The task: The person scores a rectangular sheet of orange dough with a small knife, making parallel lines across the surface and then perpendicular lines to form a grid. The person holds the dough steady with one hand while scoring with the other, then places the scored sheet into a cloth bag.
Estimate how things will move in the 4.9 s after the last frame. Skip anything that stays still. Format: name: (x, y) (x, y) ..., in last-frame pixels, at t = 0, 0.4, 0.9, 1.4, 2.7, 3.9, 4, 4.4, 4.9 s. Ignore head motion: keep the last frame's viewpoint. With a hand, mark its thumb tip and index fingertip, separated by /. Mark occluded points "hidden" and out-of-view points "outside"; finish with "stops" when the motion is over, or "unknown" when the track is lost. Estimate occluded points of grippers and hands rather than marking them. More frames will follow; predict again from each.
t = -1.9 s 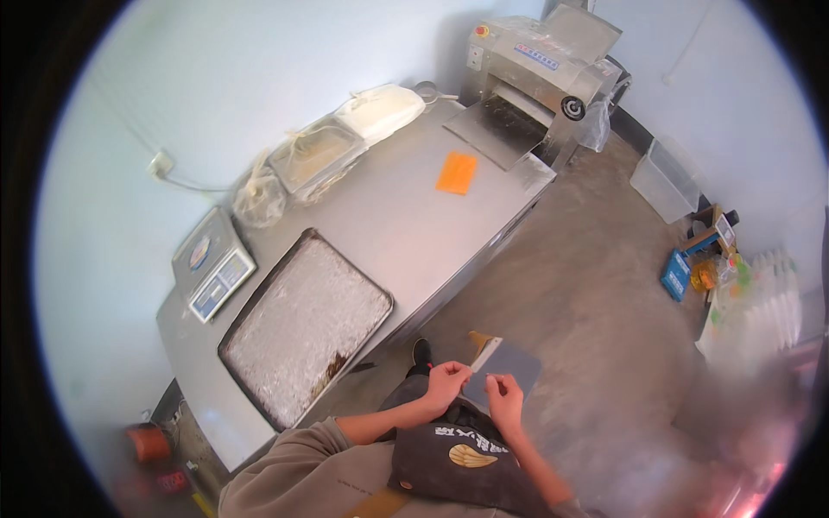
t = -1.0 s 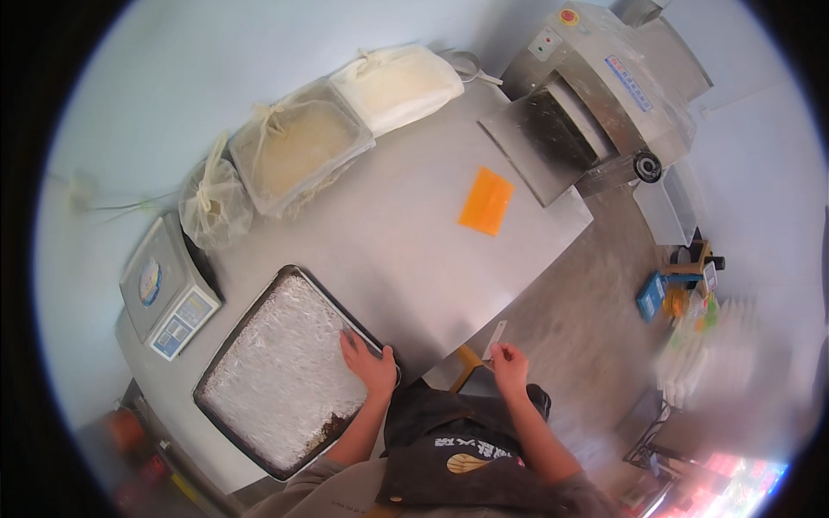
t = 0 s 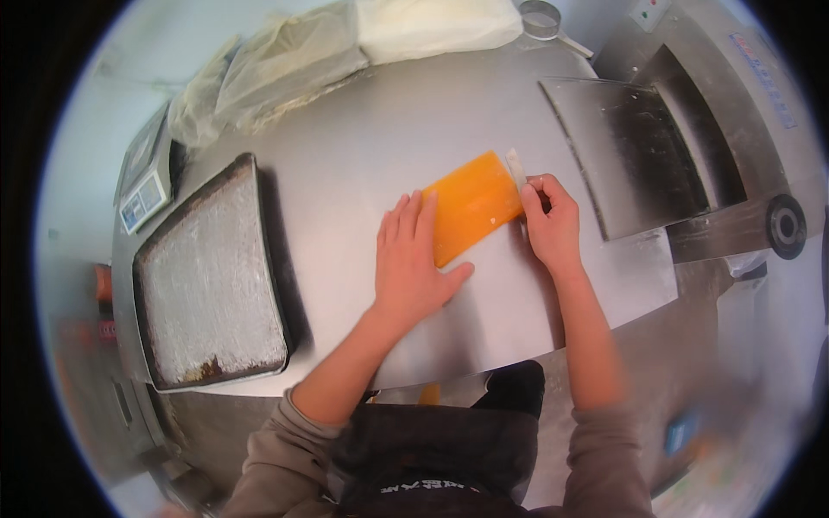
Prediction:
orange rectangular sheet: (469, 206) (424, 224) (413, 223) (413, 239) (435, 256) (442, 259) (441, 261) (443, 270) (442, 278)
small metal knife blade: (519, 176) (475, 191) (423, 226) (435, 259) (455, 236) (440, 265) (445, 263) (445, 256) (451, 265)
left hand: (457, 263)/(431, 194) (409, 271)/(381, 212) (401, 264)/(365, 206) (396, 281)/(366, 217) (407, 299)/(392, 223) (412, 301)/(402, 230) (412, 302)/(403, 229) (408, 305)/(408, 231) (403, 303)/(397, 225)
right hand: (525, 188)/(524, 194) (485, 207)/(488, 212) (434, 227)/(434, 226) (452, 254)/(443, 252) (472, 238)/(465, 235) (451, 263)/(445, 264) (451, 269)/(446, 271) (463, 255)/(455, 254) (467, 259)/(454, 259)

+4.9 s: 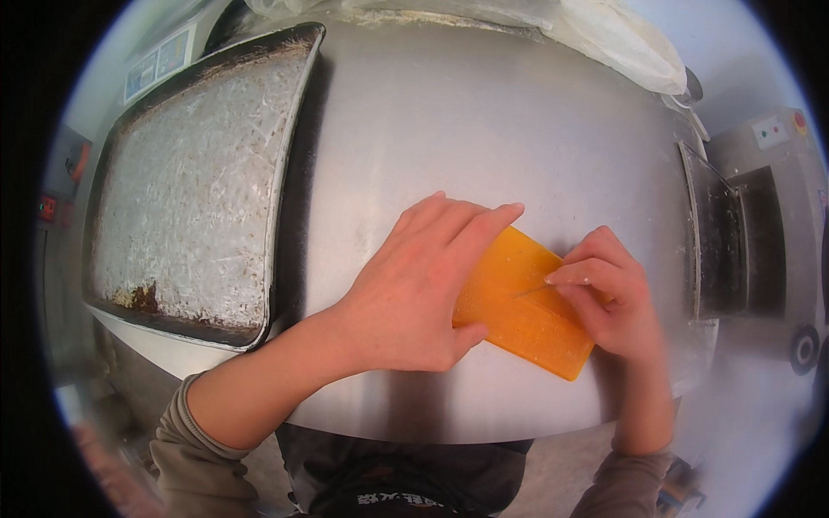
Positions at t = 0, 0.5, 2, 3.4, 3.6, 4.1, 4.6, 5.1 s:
orange rectangular sheet: (527, 300) (526, 304) (530, 321) (531, 326) (532, 325) (531, 323) (528, 307) (528, 297)
small metal knife blade: (544, 287) (544, 289) (524, 271) (524, 276) (532, 280) (531, 271) (541, 270) (528, 235)
left hand: (465, 316)/(516, 206) (467, 315)/(522, 218) (473, 315)/(533, 218) (473, 317)/(534, 226) (473, 317)/(535, 225) (469, 317)/(536, 223) (447, 299)/(517, 208) (447, 270)/(477, 215)
right hand: (563, 287)/(556, 282) (563, 286)/(554, 280) (552, 276)/(541, 269) (557, 279)/(541, 271) (562, 280)/(547, 274) (556, 279)/(549, 277) (565, 276)/(562, 270) (553, 245)/(545, 238)

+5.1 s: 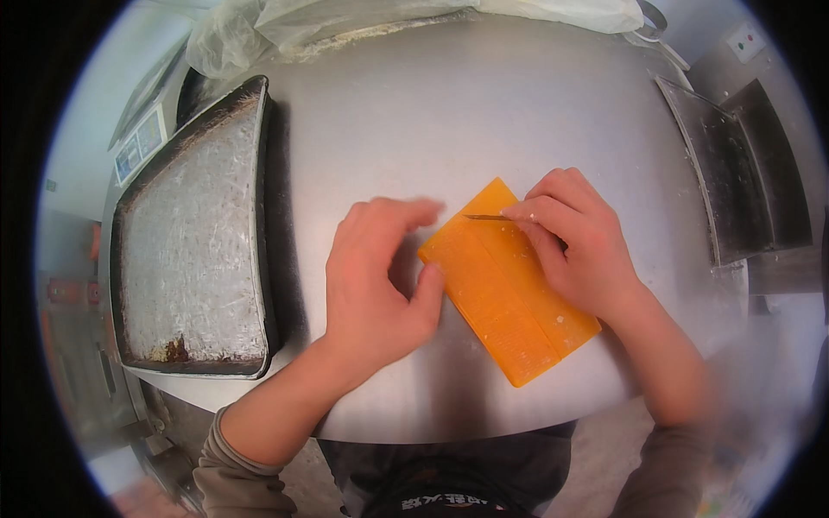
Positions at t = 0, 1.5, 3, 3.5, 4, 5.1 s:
orange rectangular sheet: (509, 282) (480, 296) (475, 291) (474, 293) (476, 292) (489, 282)
small metal knife blade: (500, 218) (515, 199) (500, 249) (499, 270) (500, 273) (513, 404)
left hand: (423, 271)/(435, 212) (446, 323)/(465, 268) (434, 295)/(437, 208) (432, 296)/(449, 222) (437, 292)/(455, 226) (454, 267)/(464, 214)
right hand: (531, 222)/(517, 217) (537, 204)/(527, 197) (526, 258)/(515, 251) (530, 278)/(518, 273) (531, 283)/(523, 278) (540, 406)/(522, 402)

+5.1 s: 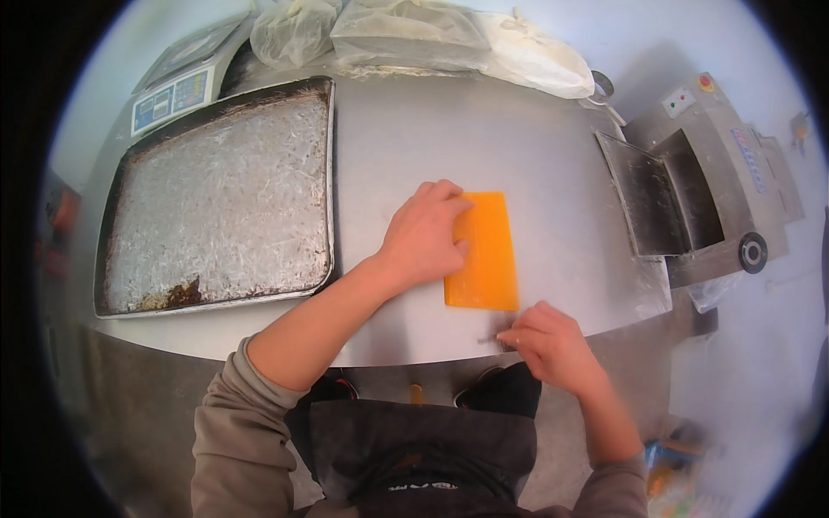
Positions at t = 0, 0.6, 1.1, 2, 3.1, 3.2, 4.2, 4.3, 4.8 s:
orange rectangular sheet: (479, 251) (477, 249) (474, 254) (471, 224) (470, 227) (470, 227) (471, 228) stops
small metal knife blade: (500, 339) (528, 251) (515, 162) (500, 199) (497, 277) (497, 277) (494, 255) (494, 255) (495, 227)
left hand: (456, 239)/(465, 206) (456, 234)/(446, 187) (455, 246)/(438, 205) (422, 286)/(445, 260) (427, 307)/(461, 273) (427, 308)/(461, 274) (431, 311)/(459, 279) stops
right hand: (520, 341)/(508, 334) (529, 251)/(526, 249) (517, 157)/(511, 155) (512, 202)/(508, 198) (510, 278)/(510, 271) (509, 279)/(510, 272) (504, 255)/(505, 250) (505, 254)/(506, 248) (506, 229)/(505, 225)

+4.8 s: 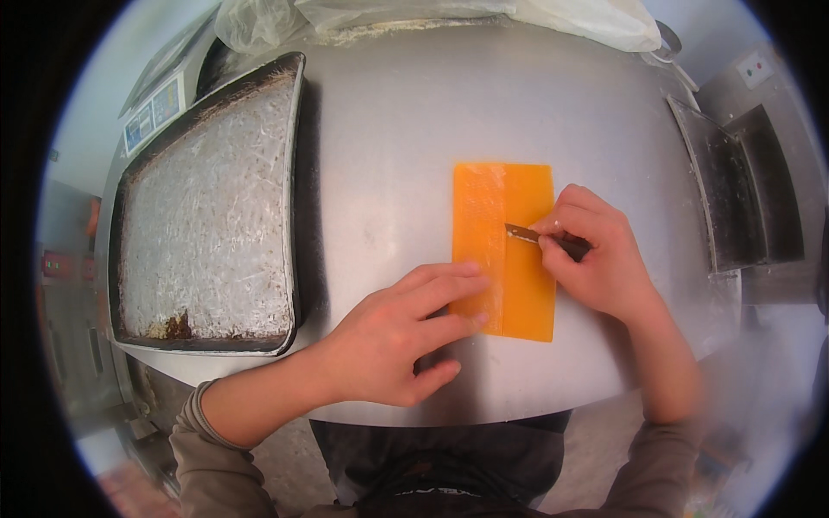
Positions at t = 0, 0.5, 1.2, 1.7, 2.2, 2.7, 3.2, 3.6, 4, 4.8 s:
orange rectangular sheet: (504, 250) (509, 277) (506, 275) (506, 275) (503, 270) (497, 258) (482, 235) (473, 224) (469, 219) (474, 270)
small metal knife blade: (535, 237) (556, 198) (556, 203) (554, 201) (543, 213) (529, 232) (509, 264) (500, 277) (501, 298) (560, 201)
left hand: (440, 361)/(479, 327) (448, 361)/(487, 298) (457, 350)/(481, 267) (455, 349)/(482, 268) (453, 346)/(479, 262) (450, 333)/(470, 251) (444, 316)/(454, 233) (440, 308)/(443, 225) (436, 302)/(439, 221) (439, 338)/(450, 266)
right hand: (551, 241)/(550, 235) (571, 207)/(566, 204) (566, 205)/(563, 203) (564, 207)/(561, 202) (557, 221)/(555, 216) (546, 242)/(543, 237) (526, 272)/(528, 272) (518, 285)/(522, 285) (521, 304)/(516, 300) (571, 207)/(566, 202)

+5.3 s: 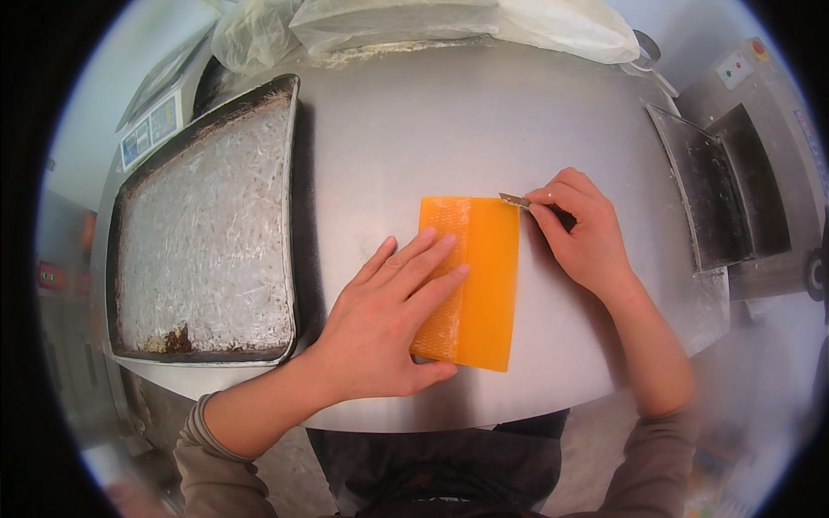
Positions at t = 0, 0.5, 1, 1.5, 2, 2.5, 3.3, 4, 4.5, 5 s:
orange rectangular sheet: (465, 282) (461, 281) (456, 271) (444, 255) (416, 226) (480, 294) (482, 291) (484, 296) (484, 296) (472, 293)
small metal knife blade: (528, 205) (524, 210) (513, 240) (502, 271) (507, 301) (543, 202) (532, 218) (535, 213) (533, 204) (533, 202)
left hand: (440, 363)/(464, 269) (439, 359)/(459, 269) (437, 347)/(450, 262) (430, 330)/(433, 241) (420, 306)/(408, 224) (447, 372)/(472, 302) (450, 370)/(476, 291) (448, 374)/(478, 298) (448, 371)/(472, 291) (465, 279)/(431, 218)
right hand: (538, 208)/(536, 204) (535, 218)/(532, 214) (530, 247)/(529, 244) (518, 277)/(524, 277) (526, 299)/(527, 294) (552, 211)/(549, 209) (549, 225)/(548, 223) (548, 214)/(540, 211) (546, 207)/(542, 200) (544, 194)/(536, 173)

